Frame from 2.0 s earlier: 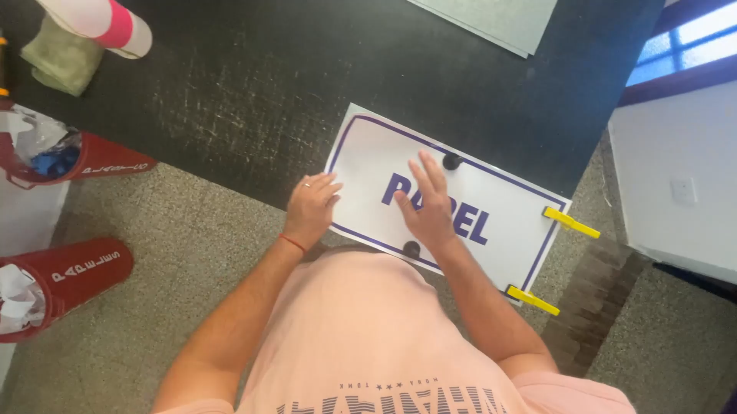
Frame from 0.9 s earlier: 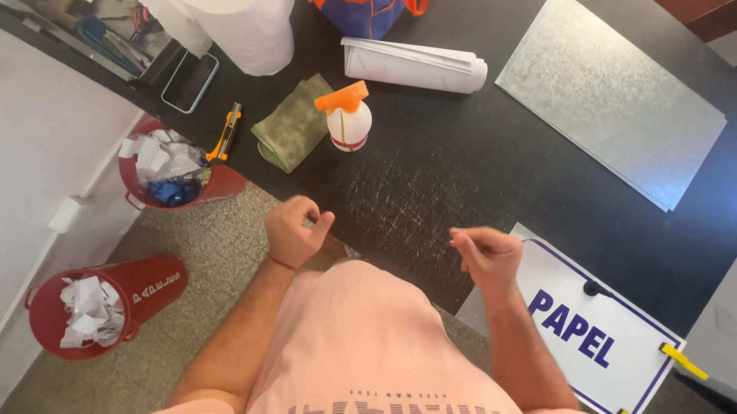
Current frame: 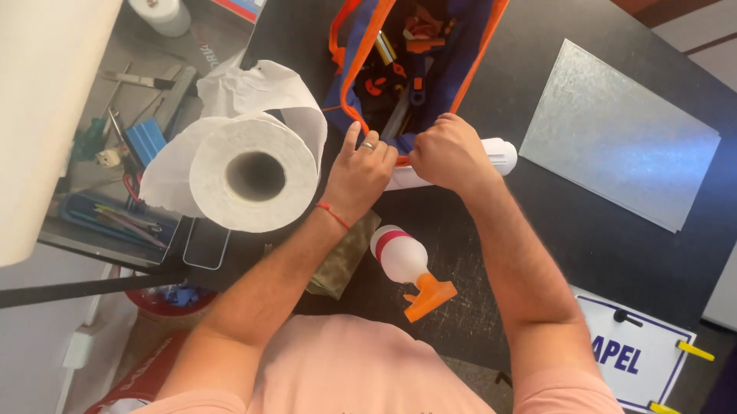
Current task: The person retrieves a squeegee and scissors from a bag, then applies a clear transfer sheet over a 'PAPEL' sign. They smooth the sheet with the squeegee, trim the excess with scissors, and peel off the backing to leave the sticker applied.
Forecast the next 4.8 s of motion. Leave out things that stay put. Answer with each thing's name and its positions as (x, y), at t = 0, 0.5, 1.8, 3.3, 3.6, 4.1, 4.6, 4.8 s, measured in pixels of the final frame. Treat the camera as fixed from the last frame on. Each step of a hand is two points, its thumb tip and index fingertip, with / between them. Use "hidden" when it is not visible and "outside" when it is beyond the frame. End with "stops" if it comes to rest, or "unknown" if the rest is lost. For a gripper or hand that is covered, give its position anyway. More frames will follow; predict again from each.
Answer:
red-handled scissors: hidden hidden (507, 149) (489, 270) stops
blue and orange tool bag: (412, 71) (414, 79) (392, 105) (376, 113) stops
left hand: (382, 151)/(382, 159) (385, 157)/(384, 172) (368, 212)/(378, 196) (398, 50)/(395, 47) (397, 163)/(398, 166) (402, 139)/(393, 148) (400, 165)/(394, 161) (407, 162)/(403, 157)
right hand: (417, 150)/(431, 161) (398, 105)/(392, 79) (544, 175)/(546, 155) (448, 305)/(493, 294) stops

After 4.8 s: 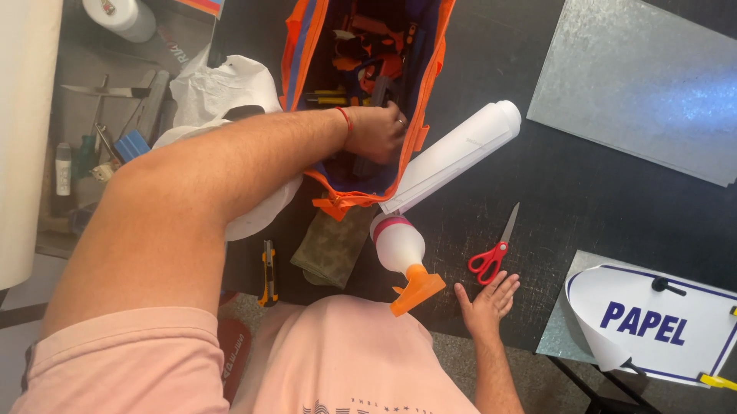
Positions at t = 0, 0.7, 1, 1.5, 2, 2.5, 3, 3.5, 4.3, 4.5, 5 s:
yellow squeegee: hidden (375, 119) (403, 197) (532, 411) outside outside (680, 354) (679, 344) (695, 352) stops
white PAPEL sticker sheet: (648, 323) (648, 323) (648, 323) (648, 323) (648, 323) (648, 323) (645, 322) (610, 296) (620, 306) (625, 307) (636, 315)
left hand: (392, 145)/(388, 140) (377, 86)/(381, 82) (393, 145)/(402, 136) (545, 362)/(554, 362) outside outside/(611, 406) (676, 368)/(656, 354) (559, 351)/(581, 325) (562, 346)/(569, 313) (579, 320)/(588, 292) (632, 318)/(641, 318)
right hand: (454, 287)/(504, 272) (454, 285)/(504, 271) (453, 285)/(502, 270) outside outside outside (684, 361)/(689, 354) (673, 348)/(685, 340) (640, 380)/(652, 361) (653, 366)/(658, 351) (667, 326)/(663, 310)

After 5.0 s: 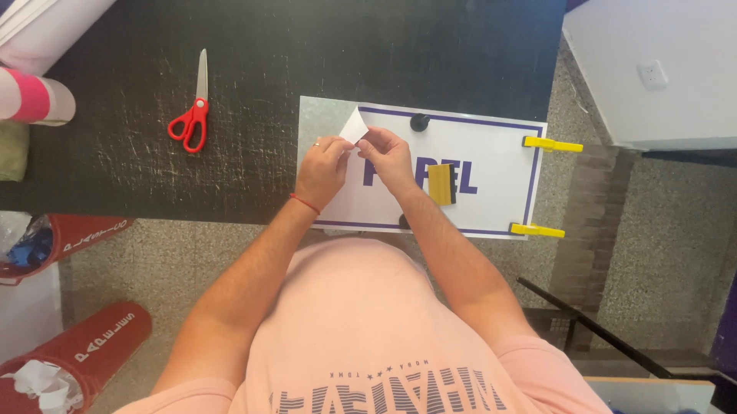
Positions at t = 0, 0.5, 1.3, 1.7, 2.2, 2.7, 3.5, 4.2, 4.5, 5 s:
left hand: (346, 152)/(352, 148) (346, 144)/(352, 122) (349, 152)/(351, 127) (351, 153)/(353, 129) (351, 154)/(353, 130) (353, 154)/(354, 130) (332, 121)/(335, 123) (313, 119)/(321, 113) (315, 182)/(312, 124) (306, 205)/(308, 130)
right hand: (356, 141)/(359, 127) (354, 120)/(354, 118) (349, 125)/(350, 123) (350, 127)/(351, 124) (352, 127)/(352, 125) (353, 128)/(353, 125) (354, 130)/(353, 131) (354, 131)/(356, 128) (351, 133)/(349, 122) (341, 158)/(331, 144)

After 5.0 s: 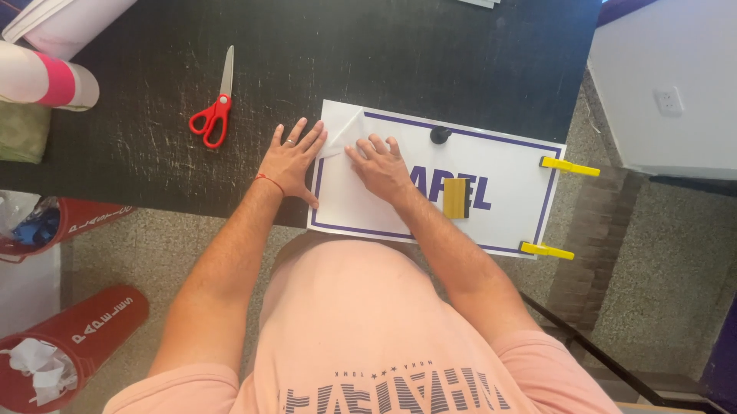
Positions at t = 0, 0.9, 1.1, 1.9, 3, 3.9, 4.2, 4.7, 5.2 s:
left hand: (319, 210)/(327, 135) (341, 207)/(364, 189) (328, 197)/(342, 174) (332, 202)/(326, 164) (318, 237)/(321, 162) (312, 205)/(324, 163) (312, 213)/(323, 161) (308, 225)/(319, 162) (306, 229)/(320, 162)
right hand: (357, 165)/(348, 150) (378, 180)/(376, 162) (377, 180)/(369, 158) (376, 188)/(376, 165) (377, 187)/(372, 161) (332, 197)/(374, 156) (339, 198)/(379, 152) (328, 207)/(376, 153) (341, 210)/(378, 147)

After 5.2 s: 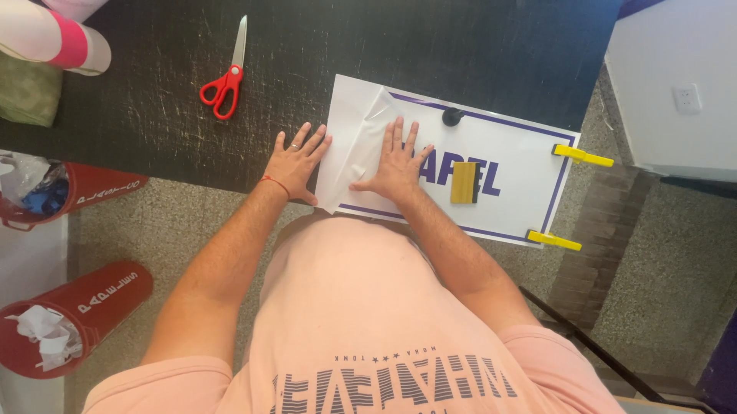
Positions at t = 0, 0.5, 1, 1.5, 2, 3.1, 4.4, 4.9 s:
round black magnet: (451, 117) (451, 117) (451, 117) (451, 117) (452, 118) (350, 106) stops
round black magnet: (427, 214) (427, 214) (427, 214) (427, 214) (427, 214) (427, 214) (336, 185) (337, 185)
left hand: (314, 207)/(332, 139) (313, 207)/(332, 139) (322, 195)/(330, 140) (322, 195)/(335, 130) (321, 196)/(336, 128) (318, 193)/(330, 128) (316, 207)/(332, 139) (327, 193)/(333, 139)
right hand: (350, 188)/(391, 126) (386, 187)/(397, 114) (399, 188)/(406, 114) (446, 152)/(466, 132) (450, 113)/(454, 114) (404, 161)/(408, 153) (331, 198)/(333, 177) (453, 196)/(486, 177)

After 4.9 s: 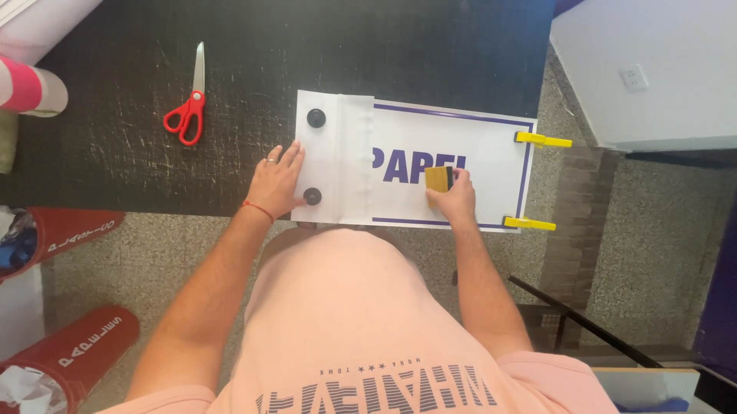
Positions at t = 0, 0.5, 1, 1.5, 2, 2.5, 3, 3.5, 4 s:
yellow squeegee: (439, 179) (330, 181) (314, 183) (334, 186) (348, 194) (354, 192) (354, 194) (299, 169) (300, 171)
left hand: (304, 206)/(302, 152) (324, 176)/(322, 178) (305, 178)/(305, 183) (327, 183)/(319, 190) (342, 196)/(333, 197) (343, 197)/(335, 198) (345, 197)/(334, 199) (293, 167)/(287, 170) (293, 171)/(288, 161)
right hand: (426, 193)/(455, 171) (367, 191)/(379, 147) (369, 205)/(371, 143) (389, 206)/(394, 143) (429, 206)/(434, 145) (468, 208)/(476, 151) (484, 209)/(491, 153) (493, 208)/(493, 152) (404, 212)/(414, 187)

